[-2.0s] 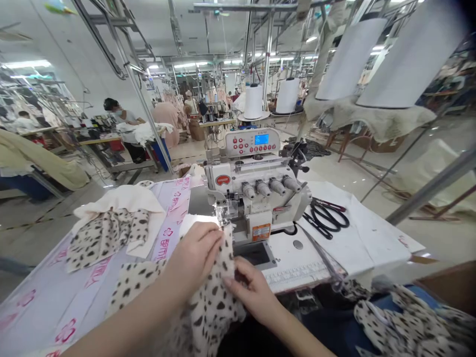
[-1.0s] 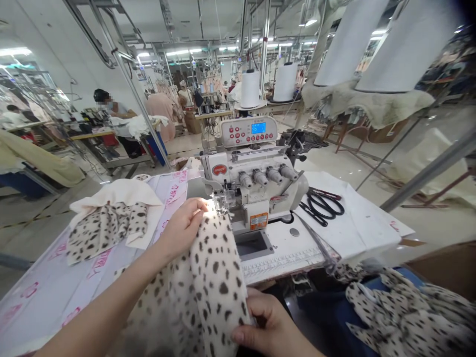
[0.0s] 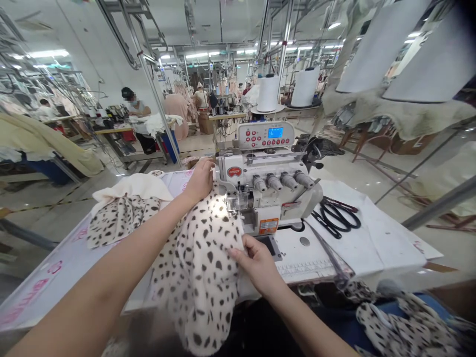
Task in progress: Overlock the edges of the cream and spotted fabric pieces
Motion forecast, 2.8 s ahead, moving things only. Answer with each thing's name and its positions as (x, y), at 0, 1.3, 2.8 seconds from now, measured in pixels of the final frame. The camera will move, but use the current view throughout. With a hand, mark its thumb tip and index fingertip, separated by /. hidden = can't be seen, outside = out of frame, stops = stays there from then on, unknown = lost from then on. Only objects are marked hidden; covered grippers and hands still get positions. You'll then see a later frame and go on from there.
cream and spotted fabric piece: (202, 258) (198, 249) (204, 299)
left hand: (213, 169)/(217, 166) (136, 252)/(145, 236) outside
right hand: (232, 250)/(244, 257) (213, 355)/(210, 321) outside

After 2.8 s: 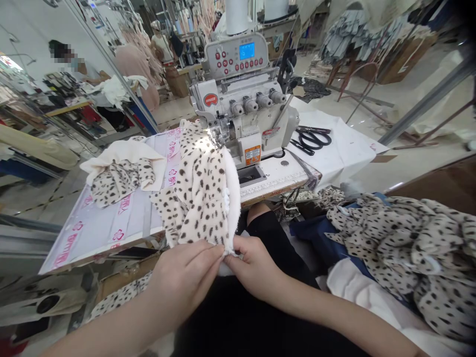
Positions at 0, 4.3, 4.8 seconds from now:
cream and spotted fabric piece: (202, 196) (184, 168) (187, 172)
right hand: (224, 256)/(226, 268) (237, 183)/(220, 183) (236, 189)/(222, 192)

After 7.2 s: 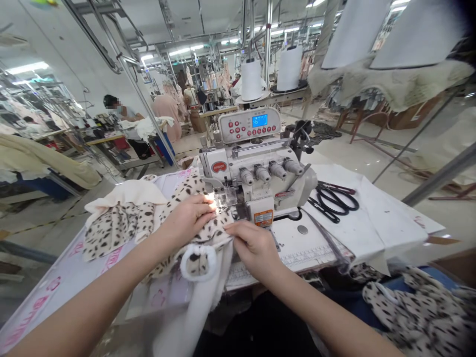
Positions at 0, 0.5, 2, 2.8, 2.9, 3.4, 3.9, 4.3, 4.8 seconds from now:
cream and spotted fabric piece: (197, 241) (195, 225) (198, 222) (201, 229) (201, 231) (198, 235) (199, 221) (200, 219) (195, 220)
left hand: (215, 214)/(215, 215) (208, 260)/(205, 240) (222, 235)/(230, 229) (188, 243)/(194, 225) (174, 246)/(180, 232) (210, 278)/(216, 261) (208, 245)/(220, 227) (220, 250)/(230, 235) (223, 243)/(232, 228)
right hand: (238, 236)/(224, 237) (226, 253)/(224, 246) (226, 249)/(221, 252) (226, 256)/(225, 263) (226, 259)/(227, 268) (215, 272)/(210, 253) (232, 248)/(225, 243) (223, 256)/(223, 265) (228, 253)/(231, 264)

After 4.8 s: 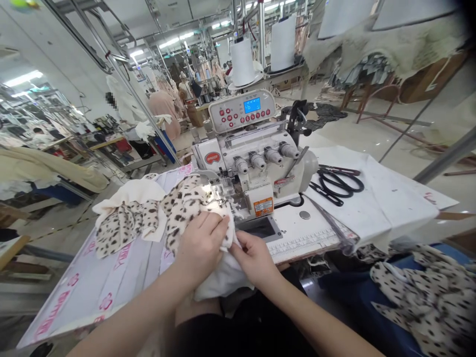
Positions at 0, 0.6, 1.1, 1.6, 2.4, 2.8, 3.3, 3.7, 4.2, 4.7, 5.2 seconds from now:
cream and spotted fabric piece: (193, 213) (193, 212) (191, 213) (192, 215) (196, 223) (189, 231) (199, 234) (206, 238) (204, 234) (198, 228) (196, 240)
left hand: (222, 233)/(230, 218) (219, 228)/(225, 219) (221, 219)/(228, 213) (225, 221)/(227, 220) (201, 262)/(198, 247) (197, 275)/(202, 264) (215, 222)/(221, 210) (213, 220)/(219, 210) (209, 203)/(214, 204) (209, 299)/(212, 288) (204, 309)/(198, 290)
right hand: (228, 243)/(232, 253) (230, 241)/(231, 249) (229, 233)/(236, 245) (229, 242)/(231, 250) (222, 250)/(217, 245) unknown

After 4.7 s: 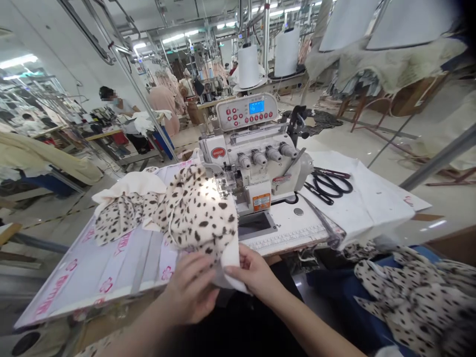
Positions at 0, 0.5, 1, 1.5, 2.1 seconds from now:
cream and spotted fabric piece: (202, 216) (199, 227) (195, 248) (198, 253) (200, 249)
left hand: (210, 279)/(214, 268) (204, 290)/(200, 271) outside (212, 349)/(228, 347) (218, 352)/(235, 353)
right hand: (227, 268)/(226, 251) (229, 302)/(224, 279) (216, 336)/(211, 328) outside (240, 341)/outside

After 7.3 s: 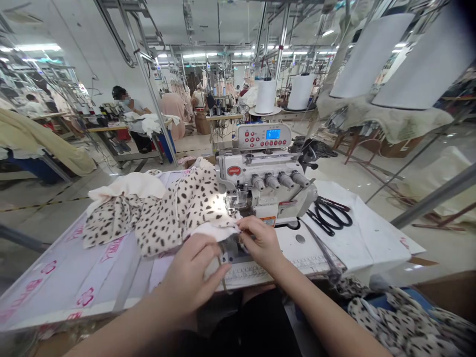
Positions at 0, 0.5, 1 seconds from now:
cream and spotted fabric piece: (184, 210) (184, 204) (177, 200)
left hand: (219, 255)/(215, 253) (219, 229)/(229, 226) (217, 199)/(223, 201)
right hand: (242, 231)/(239, 234) (242, 231)/(235, 235) (257, 251)/(251, 239)

